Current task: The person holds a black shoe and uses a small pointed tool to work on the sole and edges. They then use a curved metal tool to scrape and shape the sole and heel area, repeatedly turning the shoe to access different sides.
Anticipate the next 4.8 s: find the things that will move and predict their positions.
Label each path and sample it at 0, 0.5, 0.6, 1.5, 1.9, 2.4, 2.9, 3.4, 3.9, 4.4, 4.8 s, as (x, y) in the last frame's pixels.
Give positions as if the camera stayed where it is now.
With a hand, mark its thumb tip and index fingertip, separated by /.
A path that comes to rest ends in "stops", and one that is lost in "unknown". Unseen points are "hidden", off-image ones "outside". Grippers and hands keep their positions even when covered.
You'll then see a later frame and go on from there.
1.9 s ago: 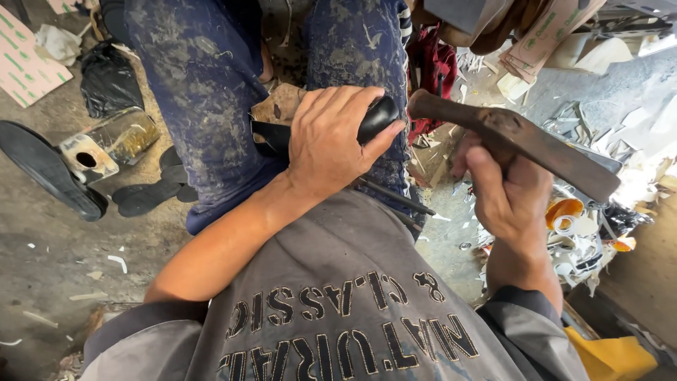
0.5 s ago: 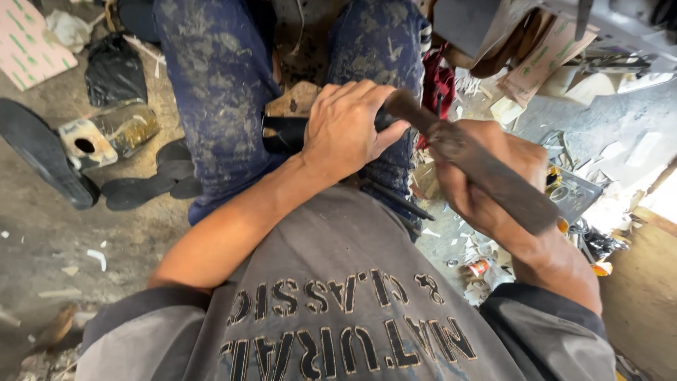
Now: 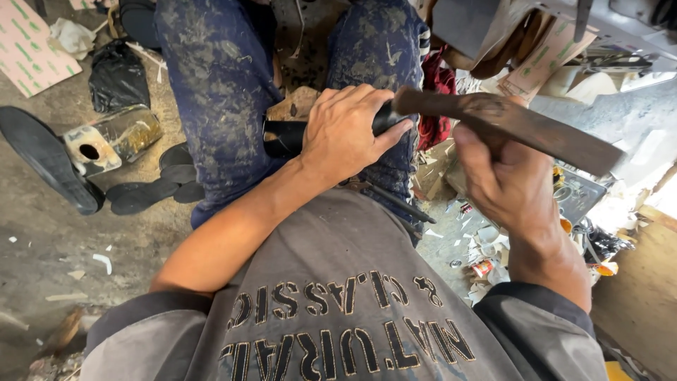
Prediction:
black leather shoe on a wooden last: (328, 125) (337, 121) (335, 127) (334, 151) (325, 165) (317, 169) (315, 162) (302, 157) (290, 163) (276, 163) (261, 159)
rusty cobbler's hammer: (497, 119) (521, 87) (484, 101) (483, 129) (488, 211) (409, 181) (434, 166) (428, 152) (448, 185) (404, 177) (370, 180)
left hand: (409, 125)/(390, 101) (407, 126)/(392, 101) (408, 129)/(392, 101) (372, 181)/(369, 142) (358, 191)/(358, 150) (355, 192)/(355, 152) (347, 180)/(345, 144) (329, 177)/(330, 141) (301, 187)/(307, 150) (277, 185)/(286, 148) (271, 187)/(280, 142)
right hand: (455, 132)/(458, 121) (474, 108)/(470, 148) (446, 117)/(460, 167) (454, 146)/(450, 184) (452, 215)/(457, 198) (394, 199)/(411, 188) (412, 187)/(416, 167) (400, 170)/(411, 207) (397, 203)/(398, 181) (369, 189)/(368, 164) (359, 192)/(370, 202)

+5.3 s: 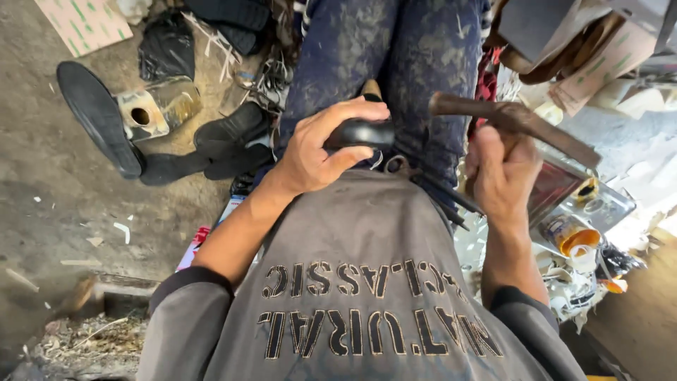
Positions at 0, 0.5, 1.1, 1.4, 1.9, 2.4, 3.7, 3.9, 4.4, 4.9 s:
black leather shoe on a wooden last: (362, 125) (408, 139) (407, 134) (402, 130) (415, 130) (419, 127) (420, 127) (422, 123) (428, 122) (435, 137)
rusty cobbler's hammer: (513, 120) (570, 183) (568, 136) (567, 135) (552, 121) (552, 147) (570, 116) (596, 136) (590, 115) (570, 113)
left hand: (376, 157)/(382, 118) (430, 166)/(435, 127) (430, 158)/(433, 124) (423, 153)/(426, 119) (443, 156)/(451, 116) (479, 148)/(471, 118) (471, 144)/(469, 115) (473, 143)/(471, 114) (473, 142)/(467, 114) (464, 161)/(470, 121)
right hand: (480, 127)/(467, 174) (532, 190)/(532, 178) (521, 152)/(511, 144) (514, 150)/(501, 156) (521, 132)/(508, 177) (527, 165)/(530, 158) (543, 131)/(548, 157) (551, 148)/(543, 157) (548, 130)/(535, 154) (540, 121)/(541, 169)

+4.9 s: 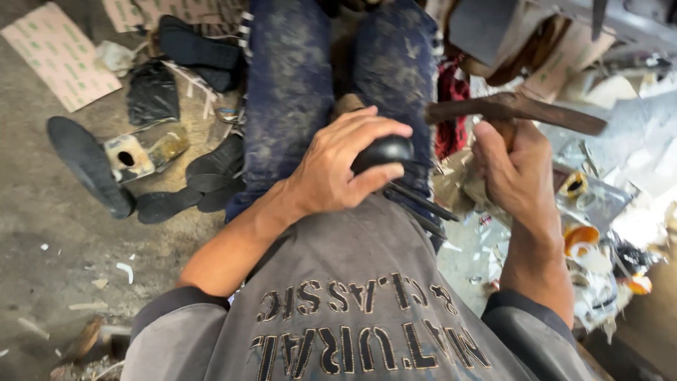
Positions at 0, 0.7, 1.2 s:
black leather shoe on a wooden last: (372, 144) (342, 153) (325, 149)
rusty cobbler's hammer: (508, 109) (505, 220) (482, 167)
left hand: (400, 164)/(405, 125) (369, 183)/(370, 143) (338, 175)/(341, 137)
right hand: (481, 119)/(490, 166) (469, 227)/(463, 232) (429, 189)/(432, 165)

